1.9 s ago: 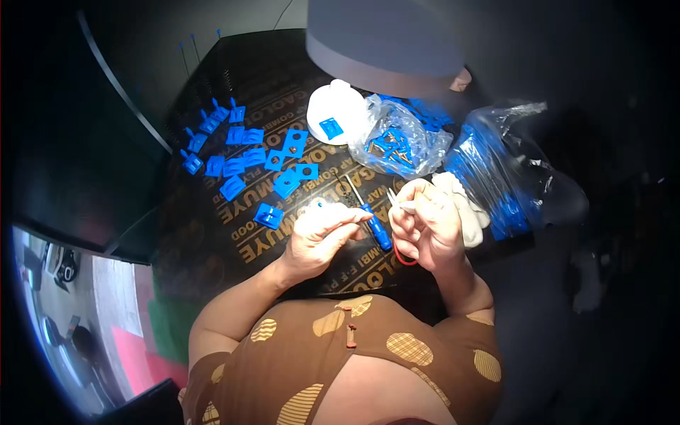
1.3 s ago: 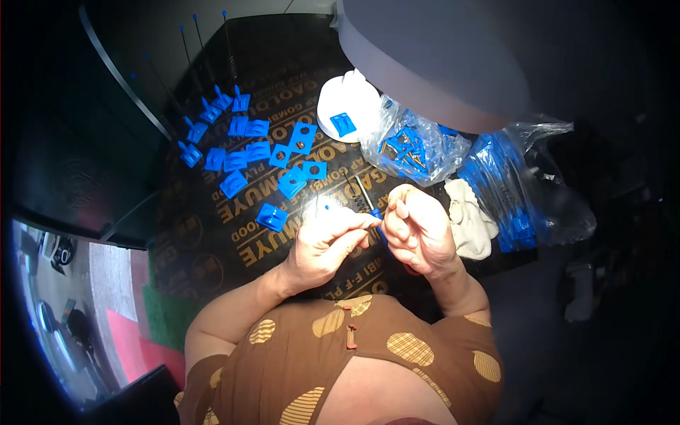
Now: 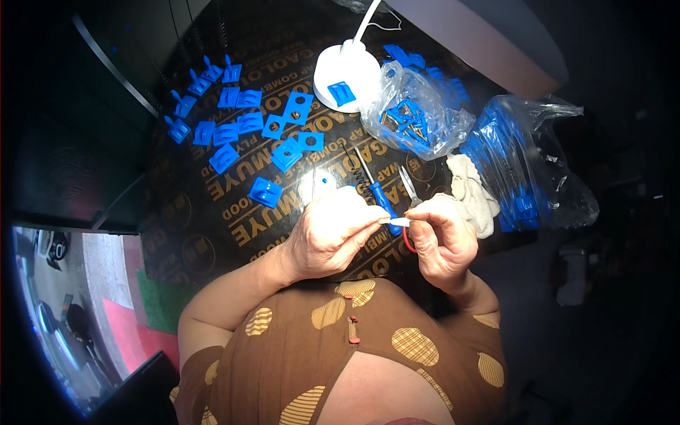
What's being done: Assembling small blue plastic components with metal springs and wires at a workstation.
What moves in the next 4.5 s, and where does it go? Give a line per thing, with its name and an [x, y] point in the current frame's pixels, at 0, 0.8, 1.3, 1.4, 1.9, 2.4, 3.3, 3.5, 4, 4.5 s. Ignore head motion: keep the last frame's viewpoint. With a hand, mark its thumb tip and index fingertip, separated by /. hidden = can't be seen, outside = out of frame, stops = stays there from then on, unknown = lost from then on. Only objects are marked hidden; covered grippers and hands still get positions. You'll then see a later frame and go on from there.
small white glue bottle: hidden hidden hidden hidden hidden [383, 224] [359, 231] [364, 227] [353, 234] hidden
small white plastic scrap: [399, 222] [400, 230] [402, 232] [402, 232] [395, 231] [423, 222] [472, 237] [494, 249] [539, 217] hidden
left hand: [376, 225]/[383, 213] [377, 233]/[388, 222] [379, 235]/[388, 224] [379, 235]/[388, 224] [368, 234]/[382, 225] [379, 228]/[386, 219] [360, 220]/[377, 212] [362, 217]/[379, 206] [354, 227]/[367, 219] [360, 241]/[361, 239]
right hand: [410, 219]/[415, 208] [410, 231]/[414, 224] [411, 231]/[415, 226] [411, 233]/[414, 228] [406, 234]/[408, 228] [432, 225]/[433, 219] [478, 245]/[470, 226] [499, 254]/[491, 242] [538, 217]/[537, 215] [520, 213]/[521, 212]

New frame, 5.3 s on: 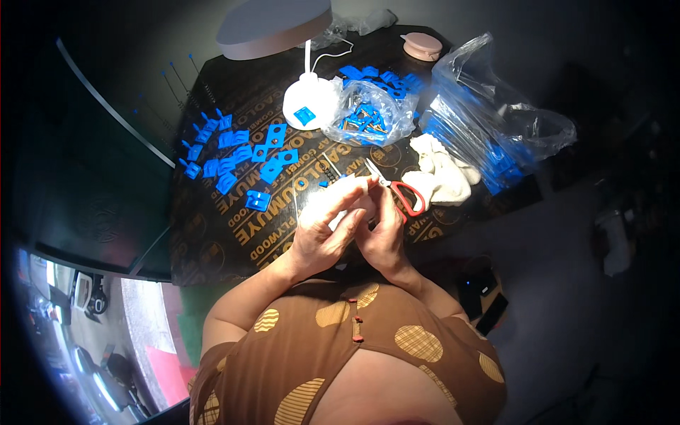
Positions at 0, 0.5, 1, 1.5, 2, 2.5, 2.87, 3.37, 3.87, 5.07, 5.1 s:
small white glue bottle: hidden [382, 203] [425, 196] [439, 206] [447, 208] [444, 210] [440, 210] [433, 209] [415, 214] [408, 208] [408, 208]
left hand: [359, 214]/[368, 185] [368, 221]/[391, 186] [358, 226]/[366, 170] [357, 213]/[386, 183] [362, 223]/[392, 204] [359, 207]/[383, 177] [347, 200]/[381, 182] [355, 222]/[375, 187] [321, 241]/[337, 215] [250, 214]/[248, 203] [251, 212]/[248, 202]
right hand: [350, 215]/[362, 188] [366, 200]/[366, 201] [403, 190]/[403, 195] [422, 202]/[419, 205] [430, 204]/[426, 208] [429, 205]/[423, 209] [424, 207]/[420, 208] [416, 209]/[409, 210] [413, 207]/[400, 204] [420, 213]/[413, 195] [420, 214]/[413, 196]

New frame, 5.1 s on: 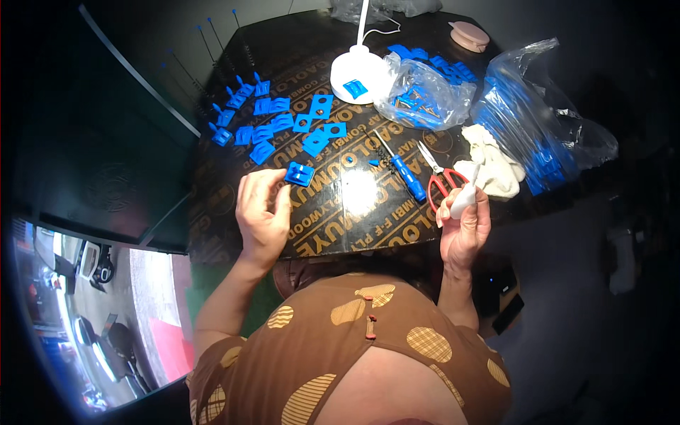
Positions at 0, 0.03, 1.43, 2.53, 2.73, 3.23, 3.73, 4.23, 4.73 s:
small white glue bottle: [464, 199] [464, 199] [467, 187] [451, 137] [452, 138] [444, 136] stops
left hand: [290, 190]/[289, 178] [291, 188]/[290, 176] [357, 171]/[348, 179] [348, 173]/[360, 165] [347, 174]/[362, 159] [336, 172]/[359, 147] [333, 174]/[348, 148] [338, 185]/[356, 142] [345, 199]/[362, 139]
right hand: [473, 205]/[466, 185] [473, 205]/[466, 186] [468, 182]/[459, 179] [440, 142]/[453, 141] [443, 149]/[457, 135] [405, 161]/[403, 151] [369, 139]/[365, 130] [362, 149]/[359, 145] [366, 145]/[362, 147]

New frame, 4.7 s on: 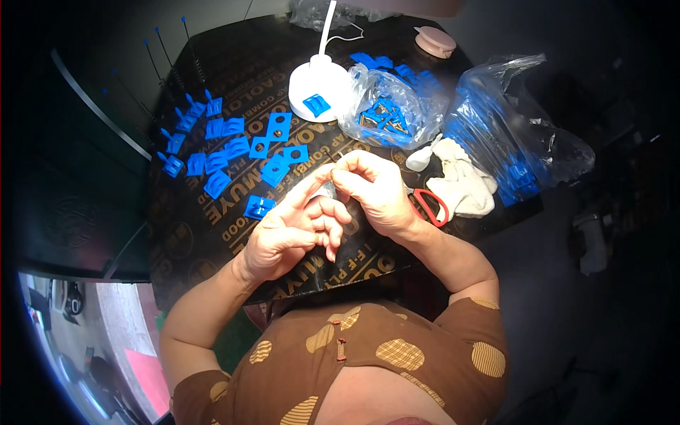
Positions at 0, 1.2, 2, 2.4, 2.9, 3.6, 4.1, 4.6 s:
left hand: [317, 240]/[330, 167] [313, 222]/[319, 169] [320, 234]/[315, 182] [321, 237]/[316, 180] [330, 240]/[320, 168] [305, 217]/[319, 166] [303, 201]/[312, 221] [299, 198]/[316, 208]
right hand: [335, 174]/[330, 175] [333, 190]/[332, 180] [327, 203]/[332, 199] [324, 202]/[336, 199] [339, 183]/[332, 180] [344, 190]/[336, 175] [341, 185]/[352, 201] [344, 181]/[338, 191]

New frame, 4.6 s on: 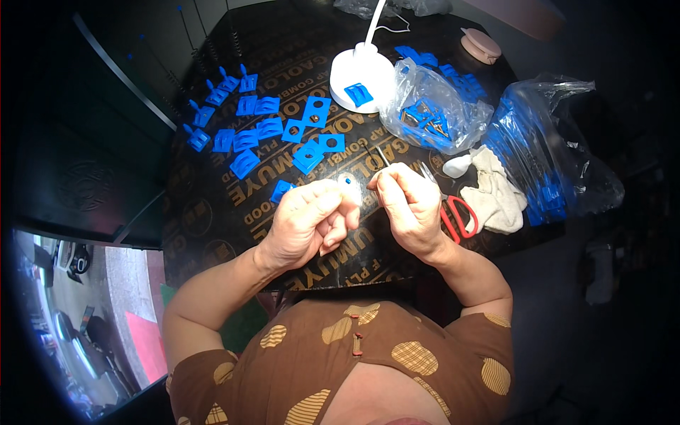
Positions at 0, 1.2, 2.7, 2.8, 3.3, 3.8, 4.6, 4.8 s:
white cloth glove: [494, 194] [509, 202] [492, 194] stops
left hand: [333, 191]/[350, 203] [485, 226]/[496, 202] [467, 228]/[470, 225] [457, 222]/[462, 220] [401, 199]/[403, 204] [357, 180]/[375, 195] [354, 192]/[374, 177] [345, 187]/[372, 176]
right hand: [382, 179]/[373, 188] [510, 225]/[520, 212] [499, 209]/[507, 206] [503, 213]/[508, 207] [537, 216]/[545, 203] [405, 164]/[398, 155] [387, 172]/[383, 160] [382, 178]/[379, 165]

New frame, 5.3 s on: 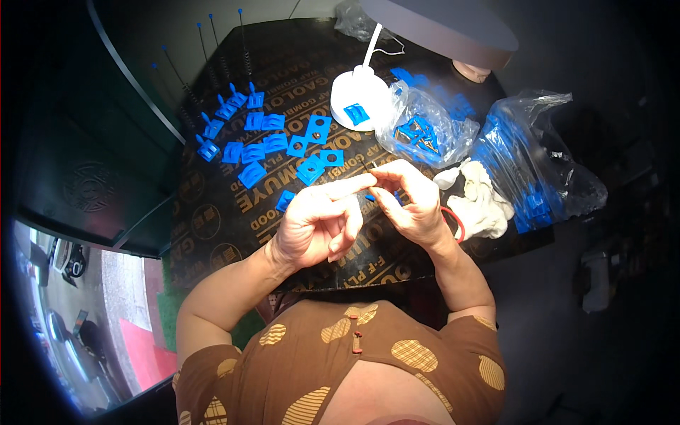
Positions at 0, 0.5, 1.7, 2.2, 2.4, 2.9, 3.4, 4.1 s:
left hand: [338, 200]/[371, 179] [334, 208]/[373, 183] [353, 219]/[374, 185] [359, 233]/[366, 175] stops

